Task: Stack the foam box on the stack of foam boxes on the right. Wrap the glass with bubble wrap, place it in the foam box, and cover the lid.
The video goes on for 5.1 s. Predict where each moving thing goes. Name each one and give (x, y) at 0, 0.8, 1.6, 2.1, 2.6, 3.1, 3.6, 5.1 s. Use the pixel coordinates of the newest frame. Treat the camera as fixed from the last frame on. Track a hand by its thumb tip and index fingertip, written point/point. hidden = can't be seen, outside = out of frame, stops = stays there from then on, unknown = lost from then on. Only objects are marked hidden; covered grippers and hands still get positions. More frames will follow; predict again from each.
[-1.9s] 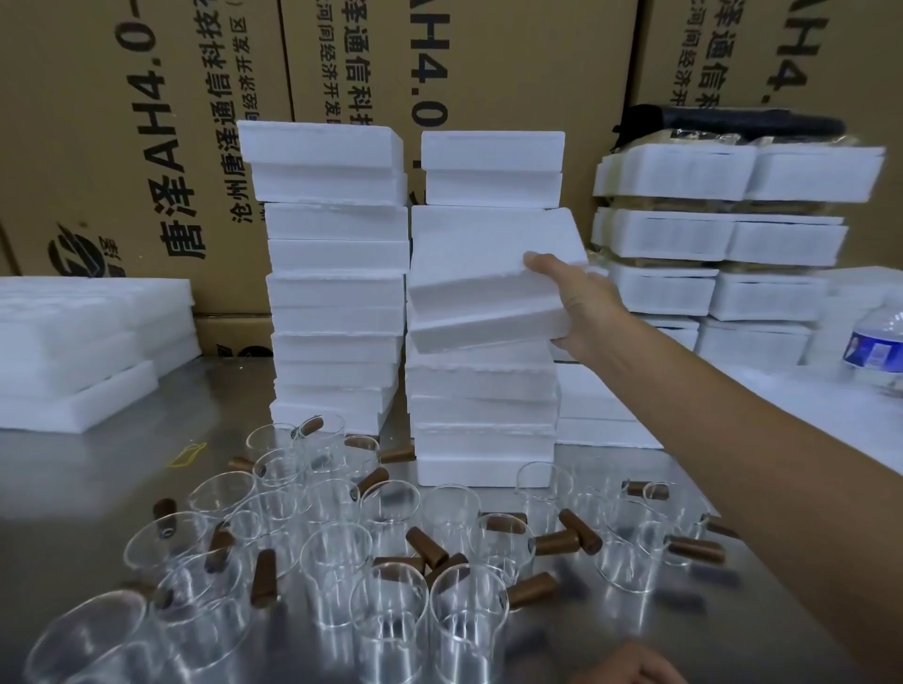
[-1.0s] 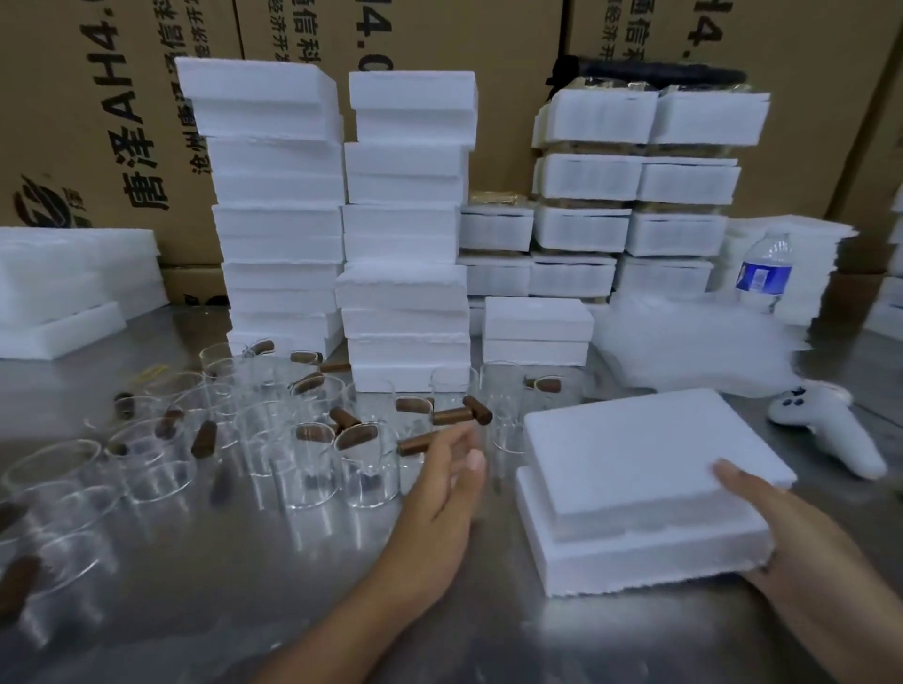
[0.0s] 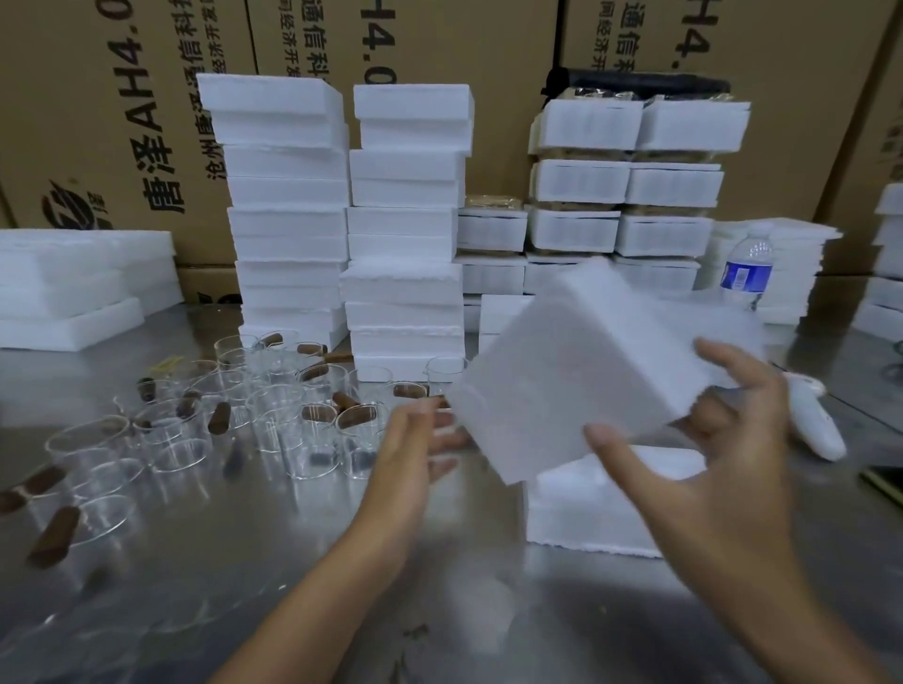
white foam box lid: (578, 369) (428, 491) (394, 517) (399, 498) stops
glass cup with wooden handle: (361, 440) (361, 440) (363, 428) (404, 388) (502, 329) (467, 335) (464, 332) (510, 351)
bubble wrap sheet: (720, 322) (720, 322) (720, 322) (720, 322) (720, 322) (720, 322) (659, 333) (516, 419)
left hand: (425, 398)/(448, 400) (361, 447)/(346, 417) (317, 456)/(317, 444) (340, 424)/(335, 407) (493, 338)/(488, 327) (461, 336)/(467, 333) (476, 333)/(458, 323) (521, 360)/(474, 319)
right hand: (579, 438)/(687, 338) (383, 553)/(376, 512) (413, 422)/(417, 419) (455, 355)/(457, 353) (561, 336)/(542, 350) (615, 317)/(622, 301) (670, 310)/(674, 316) (554, 374)/(542, 372)

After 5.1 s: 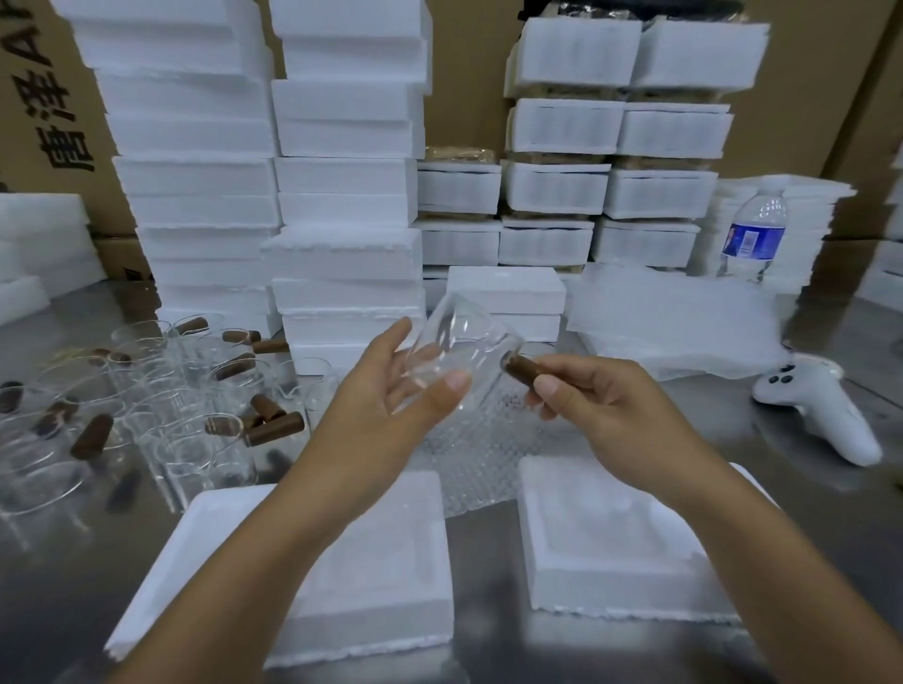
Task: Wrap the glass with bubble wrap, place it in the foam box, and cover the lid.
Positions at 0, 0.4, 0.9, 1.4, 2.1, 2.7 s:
glass cup with wooden handle: (463, 350) (569, 285) (574, 283) (591, 277) (552, 294) (520, 370)
bubble wrap sheet: (473, 444) (474, 405) (451, 398) (461, 412) (464, 389) (490, 394)
left hand: (476, 367)/(420, 301) (538, 397)/(515, 383) (564, 433)/(534, 466) (498, 413)/(506, 427) (504, 402)/(506, 407) (519, 423)/(519, 416)
right hand: (528, 375)/(511, 374) (615, 328)/(606, 325) (617, 334)/(599, 327) (631, 328)/(618, 329) (609, 335)/(590, 348) (588, 369)/(574, 399)

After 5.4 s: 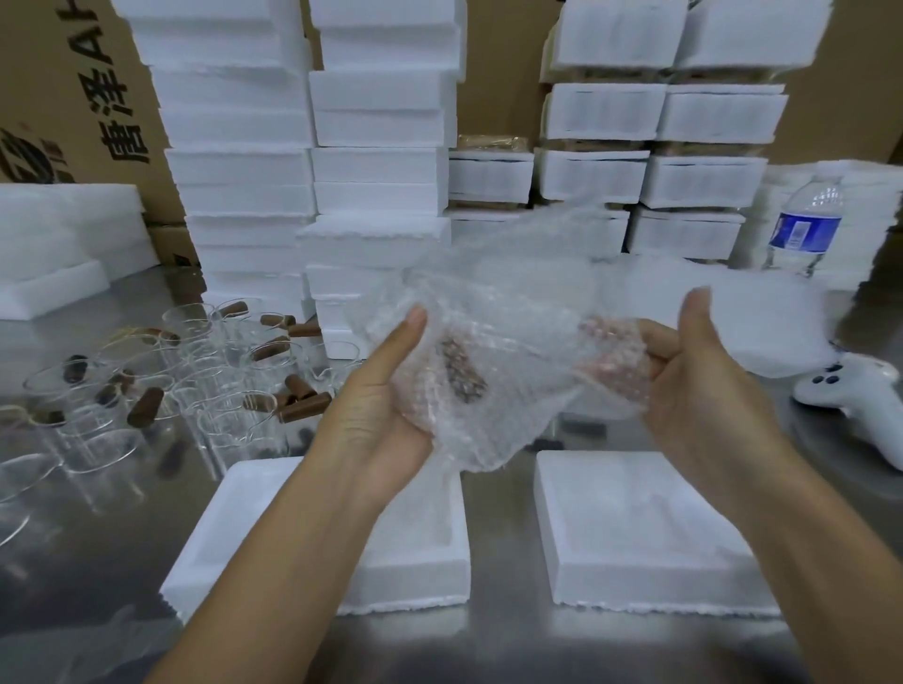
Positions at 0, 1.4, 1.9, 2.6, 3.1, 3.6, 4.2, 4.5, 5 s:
glass cup with wooden handle: (444, 353) (441, 341) (477, 363) (524, 402) (530, 398) (542, 407) (548, 427) (514, 400) (514, 381)
bubble wrap sheet: (508, 338) (505, 288) (540, 293) (563, 358) (544, 370) (549, 402) (554, 425) (519, 396) (531, 384)
left hand: (437, 319)/(469, 310) (467, 320)/(469, 339) (519, 353)/(465, 314) (588, 459)/(545, 381) (579, 443)/(529, 327) (588, 455)/(566, 368) (580, 483)/(570, 350) (561, 449)/(527, 338) (583, 428)/(515, 330)
right hand: (681, 292)/(563, 340) (594, 333)/(571, 325) (581, 349)/(546, 359) (611, 332)/(612, 345) (563, 368)/(542, 408) (592, 351)/(558, 349) (543, 387)/(578, 383) (564, 370)/(503, 408) (627, 321)/(600, 316)

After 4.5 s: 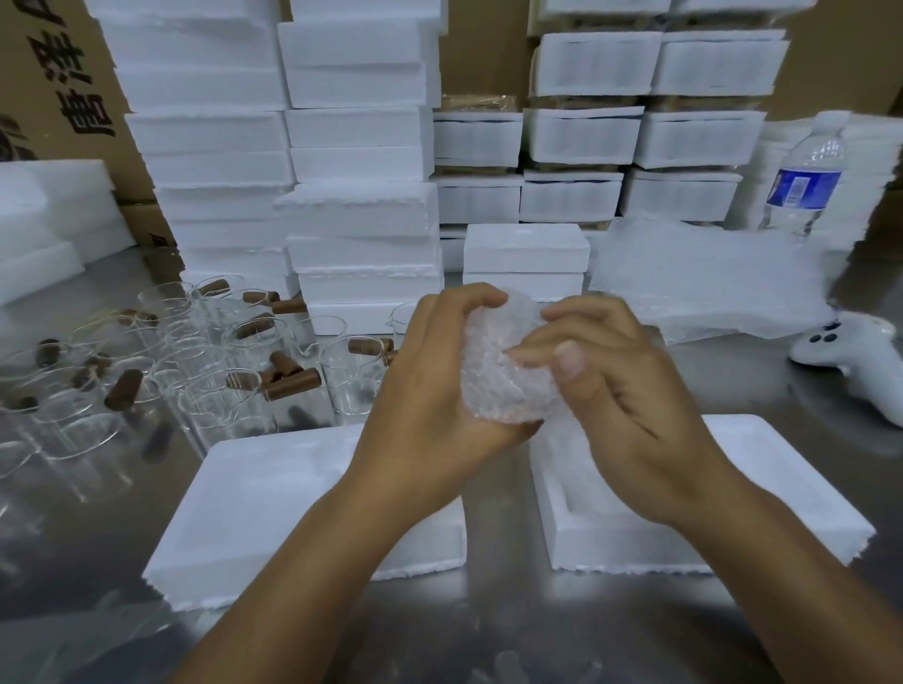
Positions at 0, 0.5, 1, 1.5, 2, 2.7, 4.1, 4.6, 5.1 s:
white foam box lid: (310, 511) (310, 511) (310, 511) (310, 511) (310, 511) (310, 511) (431, 273) (428, 414) (410, 453)
white foam box base: (687, 496) (687, 496) (687, 496) (687, 496) (687, 496) (596, 501) (456, 541) stops
glass cup with wooden handle: (508, 367) (507, 347) (566, 362) (615, 424) (612, 449) (524, 433) (424, 451) hidden hidden
bubble wrap sheet: (512, 362) (524, 350) (589, 366) (630, 428) (633, 450) (544, 436) (449, 454) hidden hidden
left hand: (558, 414)/(520, 298) (580, 389)/(507, 290) (587, 396)/(549, 312) (593, 442)/(594, 366) (613, 489)/(610, 417) (537, 446)/(546, 359) unknown
right hand: (560, 328)/(496, 373) (626, 276)/(597, 272) (634, 310)/(628, 335) (699, 370)/(680, 390) (683, 401)/(691, 399) (676, 438)/(667, 425) (627, 386)/(594, 413) (635, 339)/(608, 329) (582, 378)/(577, 347)

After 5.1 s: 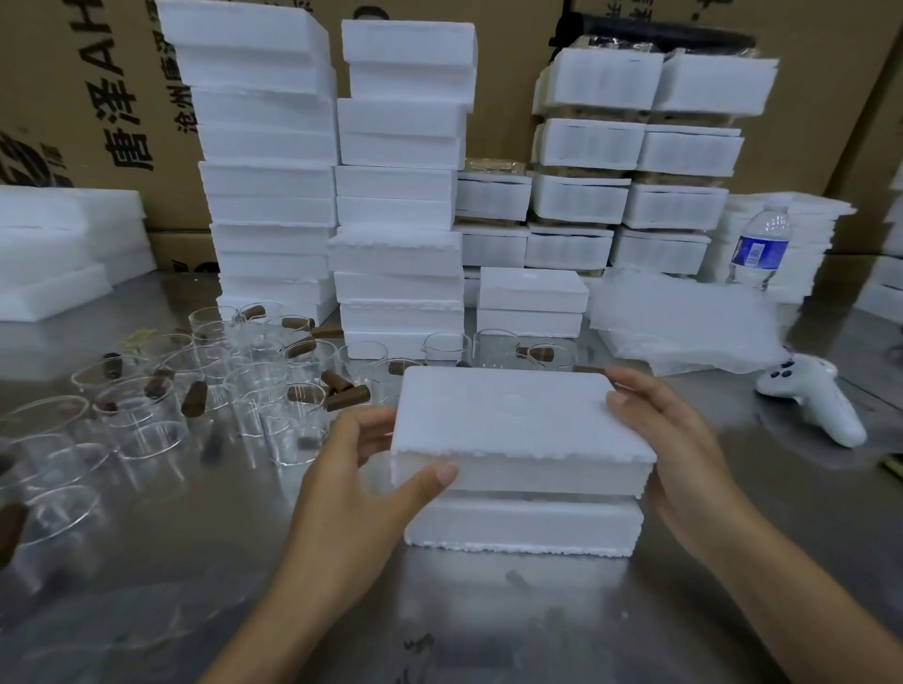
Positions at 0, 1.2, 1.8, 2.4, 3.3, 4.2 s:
white foam box lid: (519, 427) (521, 435) (526, 447) (531, 445) (527, 454) (532, 456)
left hand: (453, 475)/(410, 406) (455, 501)/(430, 404) (454, 496)/(433, 430) (447, 473)/(437, 409) (447, 480)/(435, 416) (422, 428)/(427, 439)
right hand: (605, 393)/(601, 369) (604, 410)/(599, 379) (610, 414)/(602, 372) (603, 411)/(604, 383) (595, 415)/(598, 394) (595, 427)/(573, 442)

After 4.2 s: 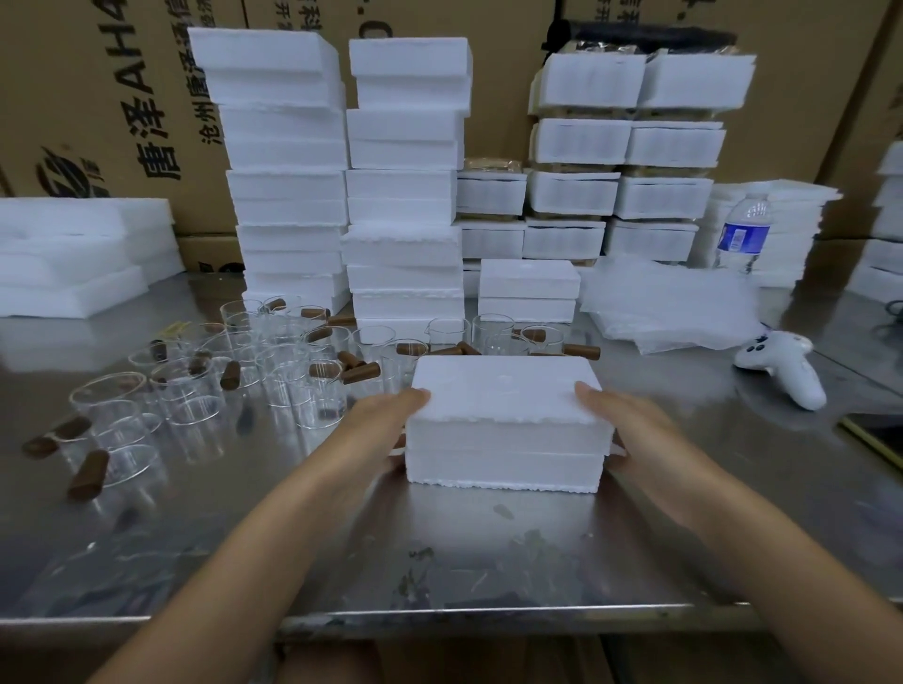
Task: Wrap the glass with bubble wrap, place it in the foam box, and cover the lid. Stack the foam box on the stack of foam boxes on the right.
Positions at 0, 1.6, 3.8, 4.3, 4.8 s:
white foam box lid: (508, 399) hidden (534, 229) stops
white foam box base: (505, 467) hidden (535, 263) stops

